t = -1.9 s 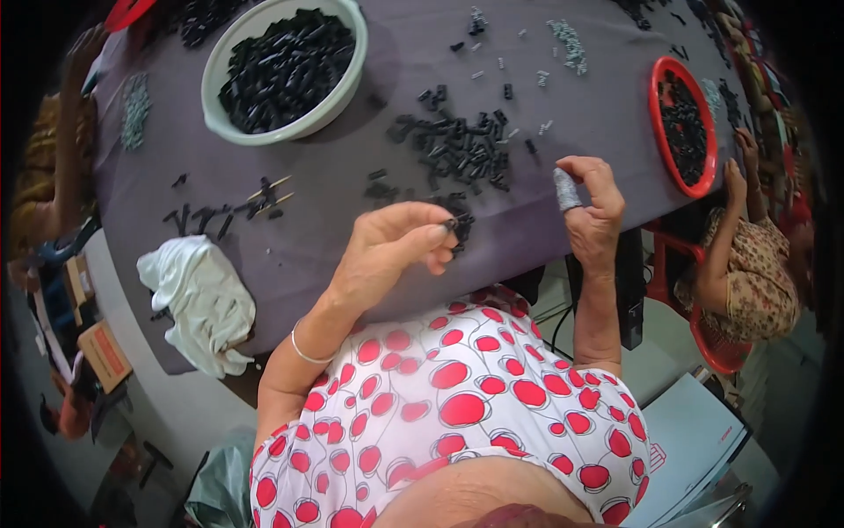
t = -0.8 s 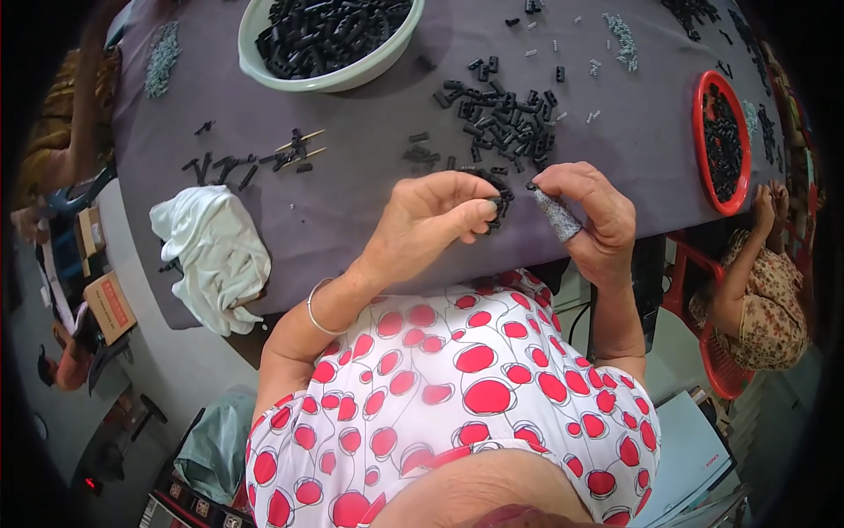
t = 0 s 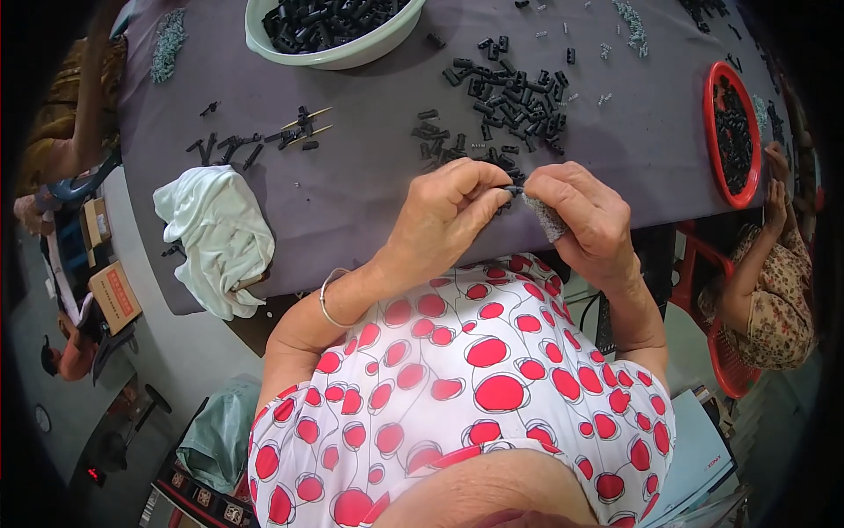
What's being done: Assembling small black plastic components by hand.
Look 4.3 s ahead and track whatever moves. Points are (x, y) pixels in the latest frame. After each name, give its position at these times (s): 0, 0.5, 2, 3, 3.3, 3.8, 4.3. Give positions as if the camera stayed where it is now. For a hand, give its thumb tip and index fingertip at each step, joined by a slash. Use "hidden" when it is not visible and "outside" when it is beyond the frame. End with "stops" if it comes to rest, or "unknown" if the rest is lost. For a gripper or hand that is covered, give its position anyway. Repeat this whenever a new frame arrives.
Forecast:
black plastic tube: (509, 190) (505, 198) (521, 148) (507, 156) (506, 163) (466, 159) hidden
left hand: (501, 199)/(501, 186) (497, 203)/(504, 194) (512, 154)/(523, 155) (487, 147)/(491, 142) (488, 169)/(493, 163) (453, 161)/(451, 154) (353, 15)/(345, 1)
right hand: (545, 211)/(533, 187) (545, 214)/(529, 197) (510, 181)/(528, 139) (518, 175)/(531, 134) (508, 186)/(523, 156) (515, 177)/(524, 112) (497, 163)/(502, 106)

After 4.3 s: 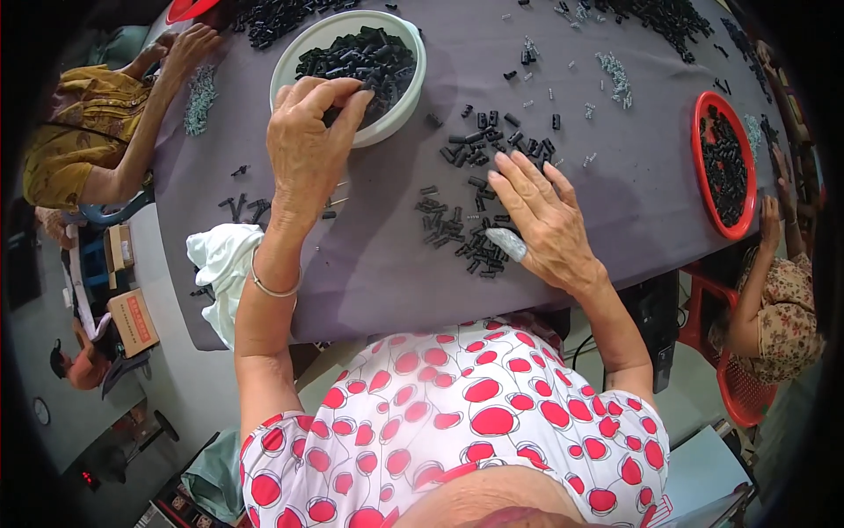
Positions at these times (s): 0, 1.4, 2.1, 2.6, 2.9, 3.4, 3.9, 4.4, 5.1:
black plastic tube: hidden hidden hidden (473, 171) (493, 211) (503, 226) (508, 219) (508, 238) (492, 274)
small metal spring: hidden hidden hidden (540, 206) (520, 209) (516, 222) (525, 230) (516, 238) hidden
left hand: (362, 97)/(355, 84) (461, 192)/(463, 182) (475, 188)/(472, 171) (464, 178)/(463, 163) (486, 217)/(488, 202) (495, 229)/(505, 218) (487, 217)/(495, 212) (490, 230)/(499, 230) (481, 271)/(491, 271)
right hand: (493, 228)/(496, 176) (568, 216)/(575, 188) (570, 178)/(566, 164) (552, 220)/(554, 207) (536, 225)/(540, 209) (530, 236)/(534, 223) (536, 247)/(543, 231) (536, 254)/(530, 231) (520, 260)/(520, 240)

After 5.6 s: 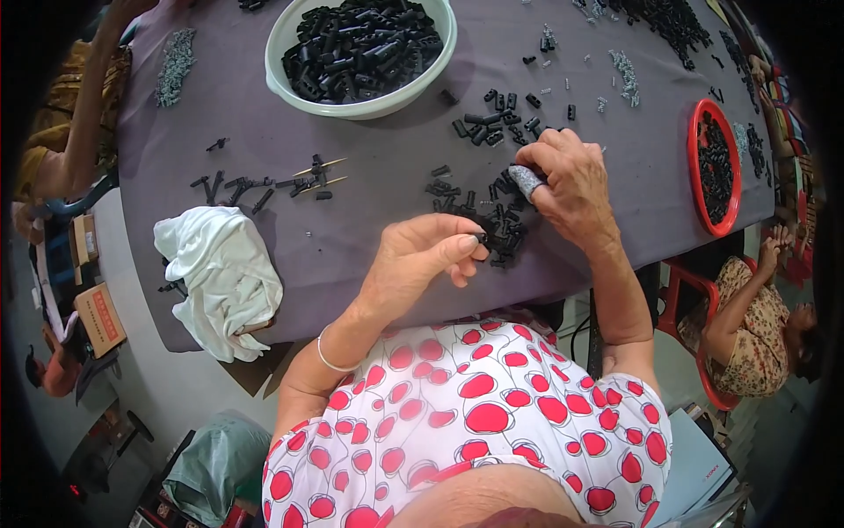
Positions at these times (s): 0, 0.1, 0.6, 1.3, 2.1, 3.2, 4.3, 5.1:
black plastic tube: (480, 238) (479, 235) (479, 226) (453, 242) (447, 222) (461, 207) (505, 246) (490, 226)
small black plastic plunger: hidden hidden (527, 175) (551, 197) (514, 201) (516, 185) (516, 250) (496, 224)
left hand: (466, 240)/(476, 232) (465, 237)/(476, 229) (463, 227)/(476, 223) (439, 239)/(449, 237) (433, 219)/(449, 219) (449, 202)/(459, 202) (493, 250)/(497, 239) (483, 228)/(486, 226)
right hand: (527, 175)/(524, 164) (525, 175)/(523, 165) (525, 187)/(531, 168) (555, 214)/(554, 191) (518, 211)/(517, 196) (516, 194)/(518, 182) (537, 260)/(533, 254) (522, 241)/(511, 227)

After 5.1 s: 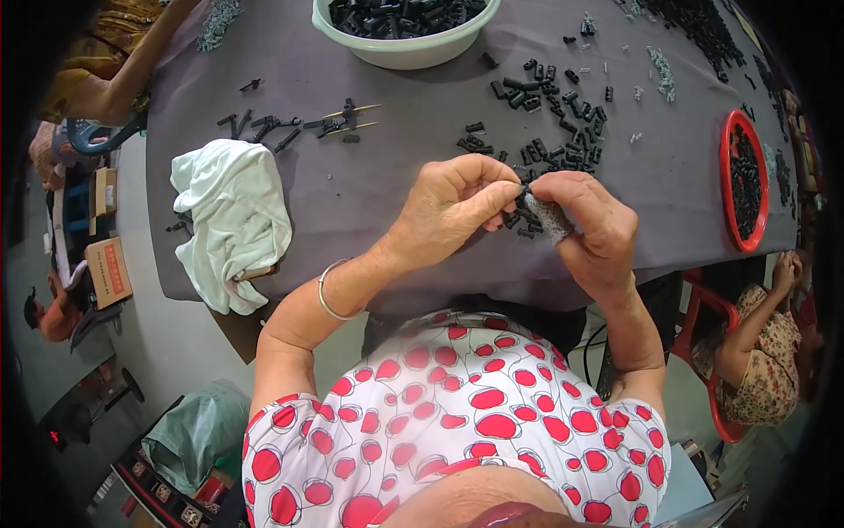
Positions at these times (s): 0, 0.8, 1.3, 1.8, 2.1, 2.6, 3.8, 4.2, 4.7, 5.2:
black plastic tube: (521, 190) (519, 182) (525, 209) (524, 220) (531, 205) (530, 191) (525, 213) (528, 216) (538, 216) (533, 212)
small black plastic plunger: (527, 189) (527, 178) (531, 204) (528, 217) (541, 202) hidden hidden hidden hidden hidden
left hand: (514, 189)/(516, 191) (505, 179)/(517, 184) (515, 206)/(521, 211) (514, 218)/(523, 218) (516, 207)/(524, 210) (511, 189)/(524, 187) (505, 185)/(524, 206) (515, 195)/(528, 213) (531, 214)/(535, 222) (513, 190)/(525, 213)
right hand: (553, 212)/(544, 190) (544, 200)/(538, 171) (551, 222)/(543, 196) (540, 236)/(537, 209) (531, 237)/(543, 183) (525, 217)/(542, 168) (529, 237)/(541, 187) (526, 234)/(543, 190) (514, 236)/(540, 195) (521, 226)/(544, 193)

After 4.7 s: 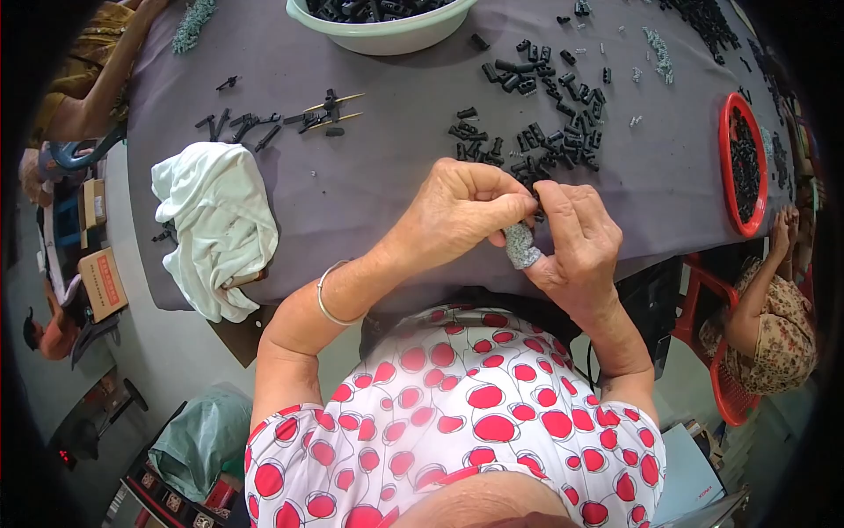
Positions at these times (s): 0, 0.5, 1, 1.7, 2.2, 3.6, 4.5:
left hand: (530, 204)/(534, 211) (509, 178)/(522, 202) (515, 187)/(522, 207) outside (418, 117)/(417, 103) (480, 123)/(487, 117) (476, 108)/(476, 97)
right hand: (512, 227)/(539, 183) (519, 215)/(543, 180) (495, 207)/(525, 184) (574, 179)/(586, 144) (585, 174)/(591, 147) (603, 171)/(607, 155) (585, 150)/(593, 131)

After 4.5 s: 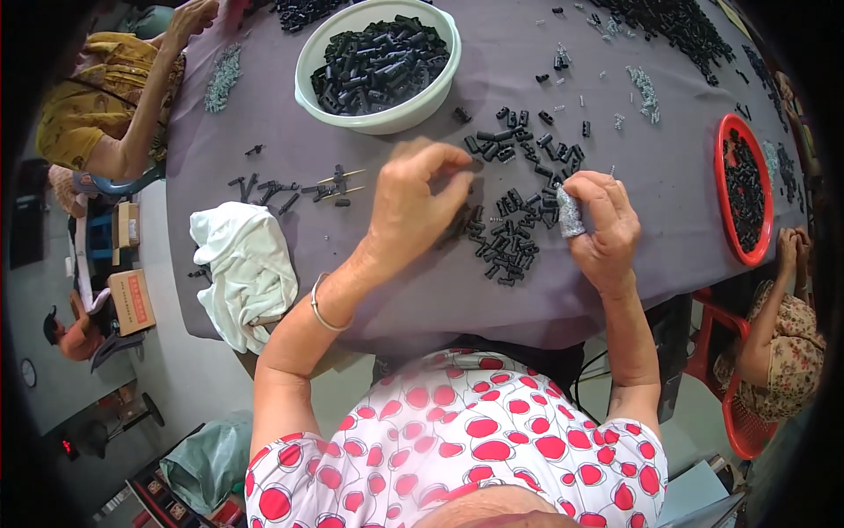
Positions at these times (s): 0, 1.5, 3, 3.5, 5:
black plastic tube: hidden (483, 189) (507, 230) (516, 282) (501, 227)
small metal spring: hidden (521, 216) (518, 234) hidden hidden
left hand: (463, 176)/(461, 166) (478, 194)/(486, 185) (480, 222)/(494, 218) (511, 277)/(519, 281) (490, 228)/(502, 225)
right hand: (568, 205)/(570, 187) (538, 232)/(537, 215) (533, 255)/(525, 222) (531, 298)/(530, 271) (541, 234)/(533, 213)

